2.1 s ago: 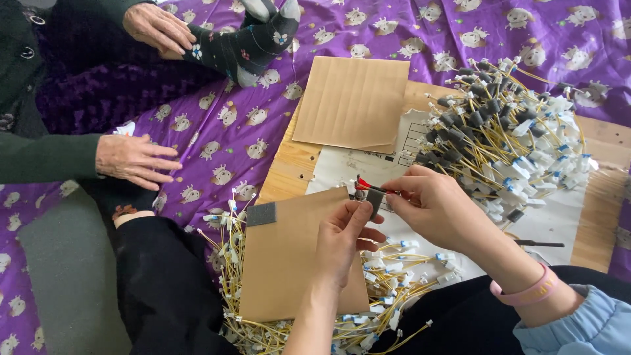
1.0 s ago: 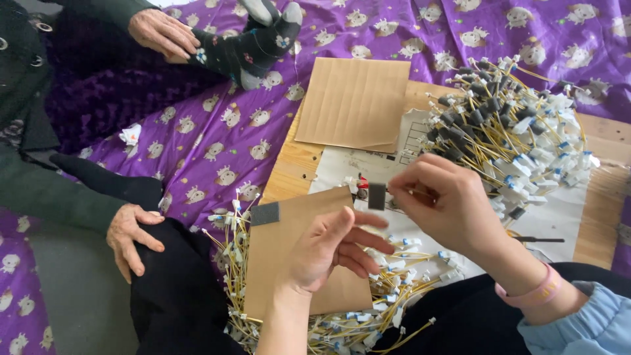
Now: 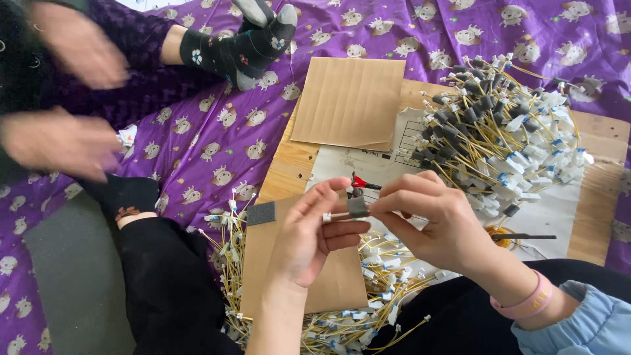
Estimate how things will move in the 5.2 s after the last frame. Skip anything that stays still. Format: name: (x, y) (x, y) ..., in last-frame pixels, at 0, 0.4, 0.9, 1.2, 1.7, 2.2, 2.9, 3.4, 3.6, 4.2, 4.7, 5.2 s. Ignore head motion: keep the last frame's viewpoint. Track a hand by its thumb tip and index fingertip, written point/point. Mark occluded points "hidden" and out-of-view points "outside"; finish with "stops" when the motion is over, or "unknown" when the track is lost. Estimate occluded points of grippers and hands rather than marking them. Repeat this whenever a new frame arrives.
gray foam strip: (357, 207) (361, 213) (360, 224) (357, 228) (359, 225) (363, 227) (364, 237) (364, 234) (369, 234) hidden hidden hidden
yellow wire with white connectors: (371, 212) (374, 213) (372, 221) (368, 225) (367, 224) (373, 225) (376, 234) (376, 231) (376, 232) (455, 154) hidden hidden
left hand: (329, 192)/(345, 183) (330, 197)/(347, 185) (364, 241)/(360, 185) (351, 225)/(351, 204) (354, 224)/(352, 197) (368, 246)/(358, 199) (372, 252)/(373, 225) (367, 247)/(370, 221) (368, 243)/(367, 227) (391, 297)/(387, 301) (394, 286)/(404, 270) (332, 166)/(340, 150)
right hand: (381, 211)/(374, 216) (378, 218)/(377, 216) (384, 227)/(381, 227) (379, 228)/(378, 231) (379, 229)/(375, 231) (381, 229)/(379, 233) (381, 234)/(378, 239) (379, 234)/(380, 238) (378, 236)/(379, 240) (436, 160)/(438, 129) (389, 201)/(367, 185) (379, 185)/(362, 169)

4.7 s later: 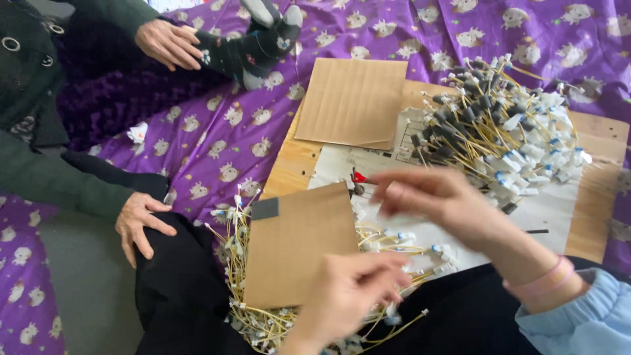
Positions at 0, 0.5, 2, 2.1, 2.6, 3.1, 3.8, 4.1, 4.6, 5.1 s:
gray foam strip: (272, 207) (272, 207) (294, 167) (345, 140) (389, 187) (438, 237) (389, 229) (383, 209) stops
yellow wire with white connectors: hidden (366, 183) (396, 186) (405, 186) hidden hidden (397, 204) stops
left hand: (397, 278)/(407, 263) (338, 162)/(345, 147) (284, 166)/(277, 139) (339, 138)/(340, 140) (423, 227)/(455, 194) (422, 255)/(428, 217) (379, 236)/(386, 237) (380, 211)/(382, 217) (380, 207)/(382, 214) (379, 198)/(381, 210)
right hand: (393, 196)/(372, 181) (383, 181)/(367, 166) (405, 195)/(400, 185) (415, 195)/(411, 185) (442, 222)/(437, 192) (398, 207)/(396, 169) (401, 207)/(393, 191) (400, 206)/(393, 201) stops

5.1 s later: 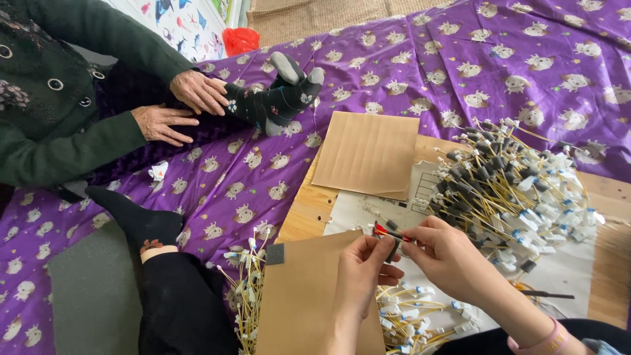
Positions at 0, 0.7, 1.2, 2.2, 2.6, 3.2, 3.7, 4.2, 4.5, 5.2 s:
gray foam strip: (392, 248) (399, 242) (382, 241) (379, 260) (382, 268) (392, 281) (391, 282) (392, 291) (393, 296) hidden
yellow wire with white connectors: (401, 243) (411, 245) (397, 254) (392, 266) (395, 274) (403, 278) (403, 279) (403, 288) (404, 294) hidden
left hand: (388, 239)/(389, 251) (373, 235)/(382, 273) (337, 229)/(391, 245) (382, 271)/(370, 221) (340, 241)/(371, 232) (398, 301)/(399, 257) (395, 299)/(396, 273) (396, 295)/(393, 292) (399, 311)/(401, 294) (385, 286)/(367, 249)
right hand: (408, 249)/(400, 244) (414, 242)/(408, 236) (409, 263)/(401, 259) (402, 278)/(398, 272) (402, 276)/(402, 278) (410, 277)/(403, 289) (412, 276)/(409, 290) (406, 291)/(405, 301) (408, 291)/(404, 302) (470, 221)/(458, 216)

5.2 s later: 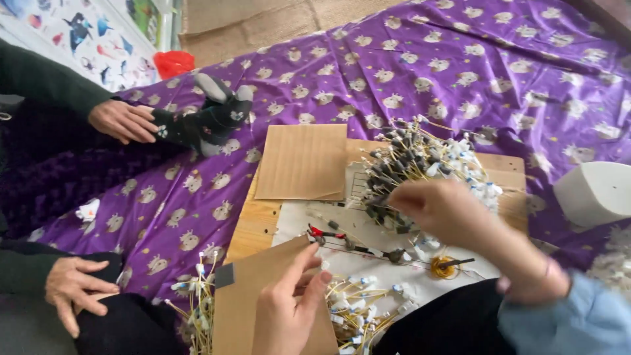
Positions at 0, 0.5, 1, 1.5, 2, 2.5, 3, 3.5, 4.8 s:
bundle of foam-wrapped yellow wires: (429, 173) (428, 169) (434, 158) (442, 156) (442, 141) (459, 147) stops
pile of yellow wires with white connectors: (350, 320) (350, 320) (350, 320) (350, 320) (350, 320) outside outside outside (285, 336)
left hand: (329, 276)/(313, 247) (365, 276)/(370, 239) (366, 259)/(372, 252) (393, 254)/(398, 235) outside outside outside/(241, 348) outside/(236, 336) (310, 219)/(314, 232)
right hand: (398, 207)/(389, 204) (402, 252)/(370, 239) (434, 218)/(400, 209) (411, 235)/(385, 209) (420, 183)/(402, 164) outside/(303, 351) outside/(266, 349) outside/(342, 346) (344, 241)/(339, 236)

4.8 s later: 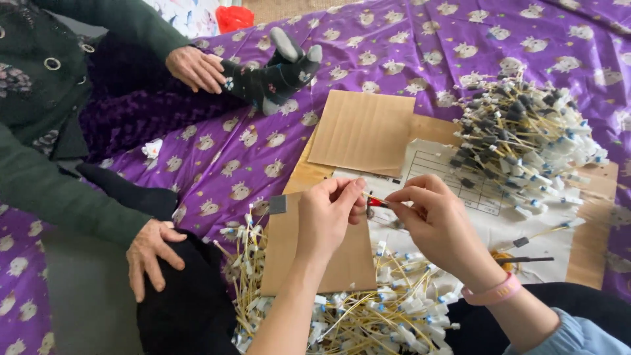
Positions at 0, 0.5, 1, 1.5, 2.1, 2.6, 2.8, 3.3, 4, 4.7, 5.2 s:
brown backing sheet with gray foam: (317, 245) (317, 245) (314, 229) (313, 226) stops
gray foam strip: (280, 204) (281, 197) (281, 194) (274, 200) (264, 178) (340, 201) (404, 221) (388, 219) (379, 204) (383, 200) (364, 200)
yellow wire with white connectors: (380, 201) (391, 202) (386, 204) (383, 205) (382, 206) (386, 208) (386, 204) (386, 203) (389, 204) (391, 204) (375, 218)
left hand: (363, 181)/(364, 195) (297, 206)/(299, 198) (280, 199)/(278, 199) (280, 218)/(276, 193) (255, 178)/(256, 171) (364, 214)/(371, 196) (403, 245)/(406, 225) (388, 238)/(392, 236) (376, 210)/(382, 220) (391, 197)/(387, 223) (323, 192)/(369, 208)
right hand: (393, 209)/(388, 204) (398, 213)/(389, 202) (399, 213)/(391, 203) (397, 214)/(388, 210) (394, 214)/(386, 209) (393, 215)/(382, 197) (394, 213)/(382, 192) (394, 211)/(386, 209) (396, 210)/(384, 210) (397, 211)/(388, 204) (386, 229)/(382, 223)

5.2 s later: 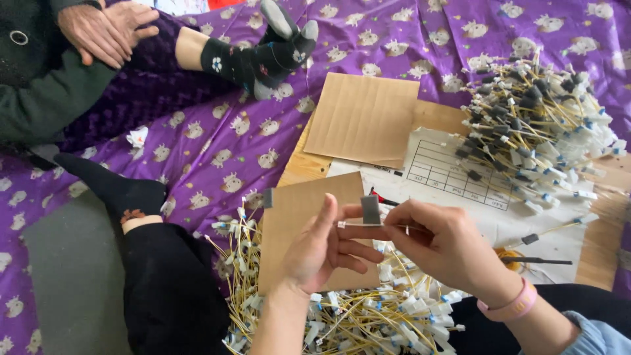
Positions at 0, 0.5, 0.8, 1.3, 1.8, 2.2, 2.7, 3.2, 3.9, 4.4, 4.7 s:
gray foam strip: (371, 210) (371, 229) (366, 226) (380, 241) (381, 252) hidden hidden hidden hidden hidden hidden
yellow wire with white connectors: (381, 226) (383, 229) (378, 234) (390, 239) (391, 250) (379, 243) hidden hidden hidden hidden hidden
left hand: (323, 197)/(374, 213) (374, 241)/(370, 207) (322, 202)/(352, 198) (382, 253)/(379, 216) (382, 255)/(390, 233) (373, 243)/(372, 240) (381, 250)/(370, 249) outside/(447, 353) (363, 189)/(367, 192) (283, 221)/(273, 191) (275, 205)/(270, 186)
right hand: (393, 238)/(389, 232) (391, 233)/(384, 234) (393, 243)/(384, 238) (397, 241)/(395, 247) (394, 245)/(388, 254) (386, 248)/(379, 250) (395, 242)/(384, 238) (435, 188)/(424, 162) (391, 208)/(383, 195) (401, 210)/(397, 202) (402, 210)/(395, 203)

